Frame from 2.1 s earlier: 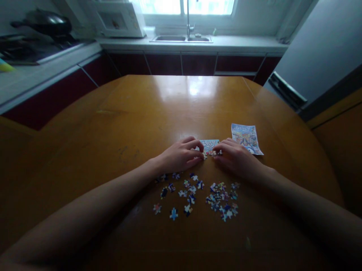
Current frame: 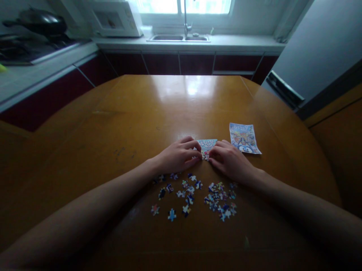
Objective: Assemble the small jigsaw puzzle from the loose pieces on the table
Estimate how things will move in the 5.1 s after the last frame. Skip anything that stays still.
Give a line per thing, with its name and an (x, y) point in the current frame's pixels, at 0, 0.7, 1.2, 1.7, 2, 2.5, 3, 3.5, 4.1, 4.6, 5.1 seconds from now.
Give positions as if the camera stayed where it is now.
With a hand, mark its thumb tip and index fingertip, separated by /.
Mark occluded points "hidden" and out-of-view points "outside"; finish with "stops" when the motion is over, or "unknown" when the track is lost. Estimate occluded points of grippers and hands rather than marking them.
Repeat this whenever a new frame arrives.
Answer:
pale pink and blue jigsaw piece: (208, 157) (210, 165) (209, 165) (208, 158) (206, 157) (205, 157) (207, 160) (211, 170) stops
right hand: (211, 159)/(212, 161) (210, 170)/(215, 167) (211, 167)/(213, 168) (210, 160)/(211, 159) (208, 158)/(209, 160) (208, 157)/(208, 160) (210, 161)/(210, 164) (217, 174)/(217, 177) (224, 185)/(224, 188) (210, 156)/(207, 158) (211, 157)/(208, 158)

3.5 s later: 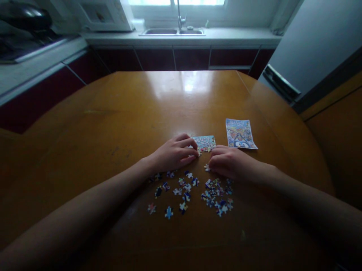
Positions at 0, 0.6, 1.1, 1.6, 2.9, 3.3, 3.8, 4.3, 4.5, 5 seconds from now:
left hand: (195, 158)/(198, 158) (195, 158)/(198, 158) (196, 158)/(198, 159) (195, 158)/(198, 159) (196, 159)/(199, 158) (195, 158)/(199, 157) (196, 161)/(203, 153) (191, 151)/(197, 147) (190, 151)/(196, 148) (192, 156)/(203, 151)
right hand: (213, 171)/(213, 174) (220, 181)/(220, 184) (206, 153)/(203, 154) (207, 154)/(204, 155) (216, 148)/(207, 151) (214, 145)/(208, 150) (231, 136)/(223, 140) (239, 149)/(236, 156) (237, 163)/(234, 169) (231, 173)/(230, 176)

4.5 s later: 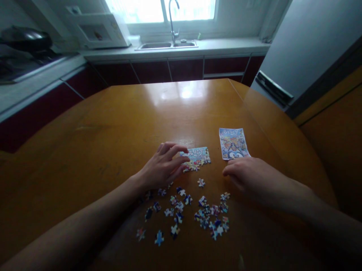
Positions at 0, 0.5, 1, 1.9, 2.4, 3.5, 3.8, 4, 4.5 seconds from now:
left hand: (183, 166)/(189, 162) (185, 171)/(196, 166) (184, 173)/(195, 167) (181, 164)/(188, 162) (182, 165)/(188, 163) (183, 175)/(198, 167) (183, 173)/(197, 166) (180, 159)/(189, 154) (162, 141)/(167, 140)
right hand: (232, 177)/(229, 184) (226, 188)/(225, 191) (221, 182)/(218, 186) (220, 178)/(219, 186) (218, 178)/(218, 185) (219, 178)/(219, 185) (218, 178)/(219, 185) (218, 177)/(217, 185) (219, 177)/(215, 184)

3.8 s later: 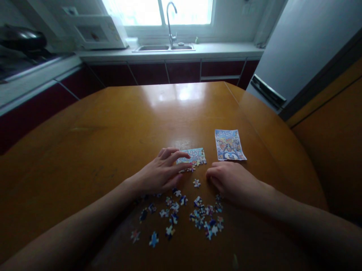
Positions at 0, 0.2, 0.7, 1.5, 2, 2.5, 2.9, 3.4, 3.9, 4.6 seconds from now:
left hand: (179, 174)/(192, 167) (176, 161)/(185, 155) (159, 143)/(163, 142) (162, 146)/(168, 143) (163, 145)/(168, 144) stops
right hand: (213, 179)/(214, 186) (214, 178)/(212, 186) (214, 178)/(210, 185) (215, 178)/(212, 185) (215, 179)/(210, 184) (215, 179)/(210, 184) (215, 178)/(210, 184) (215, 179)/(210, 184) (215, 176)/(210, 183) (216, 193)/(216, 201)

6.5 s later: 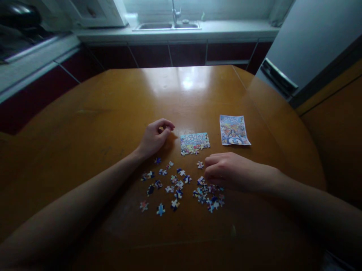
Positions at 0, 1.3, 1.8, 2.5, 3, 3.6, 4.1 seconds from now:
yellowish multicolored jigsaw piece: (222, 178) (222, 178) (222, 175) (221, 172) (217, 172) (216, 172) (208, 158)
left hand: (171, 129)/(174, 129) (171, 129)/(174, 130) (171, 128)/(173, 130) (171, 129)/(174, 130) (171, 129)/(174, 130) (171, 129)/(174, 130) (178, 136)/(182, 136)
right hand: (211, 181)/(215, 187) (224, 155)/(221, 160) (232, 175)/(232, 175) (226, 177)/(230, 174) (227, 168)/(230, 171) (225, 171)/(225, 173) (216, 159)/(215, 160)

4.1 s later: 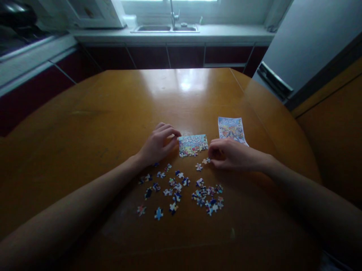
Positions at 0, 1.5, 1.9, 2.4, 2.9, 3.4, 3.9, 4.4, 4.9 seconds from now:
yellowish multicolored jigsaw piece: (206, 160) (196, 153) stops
left hand: (177, 138)/(180, 138) (186, 158)/(196, 156) (188, 159)/(196, 157) (187, 158)/(197, 156) (187, 158)/(196, 156) (187, 158)/(196, 156) (187, 159)/(196, 155) (180, 142)/(188, 144) (173, 129)/(176, 133)
right hand: (215, 161)/(214, 162) (204, 152)/(205, 157) (203, 155)/(197, 156) (201, 155)/(197, 157) (211, 145)/(204, 148) (209, 150)/(204, 156) (208, 151)/(200, 156) (223, 141)/(217, 147) (219, 163)/(219, 170)

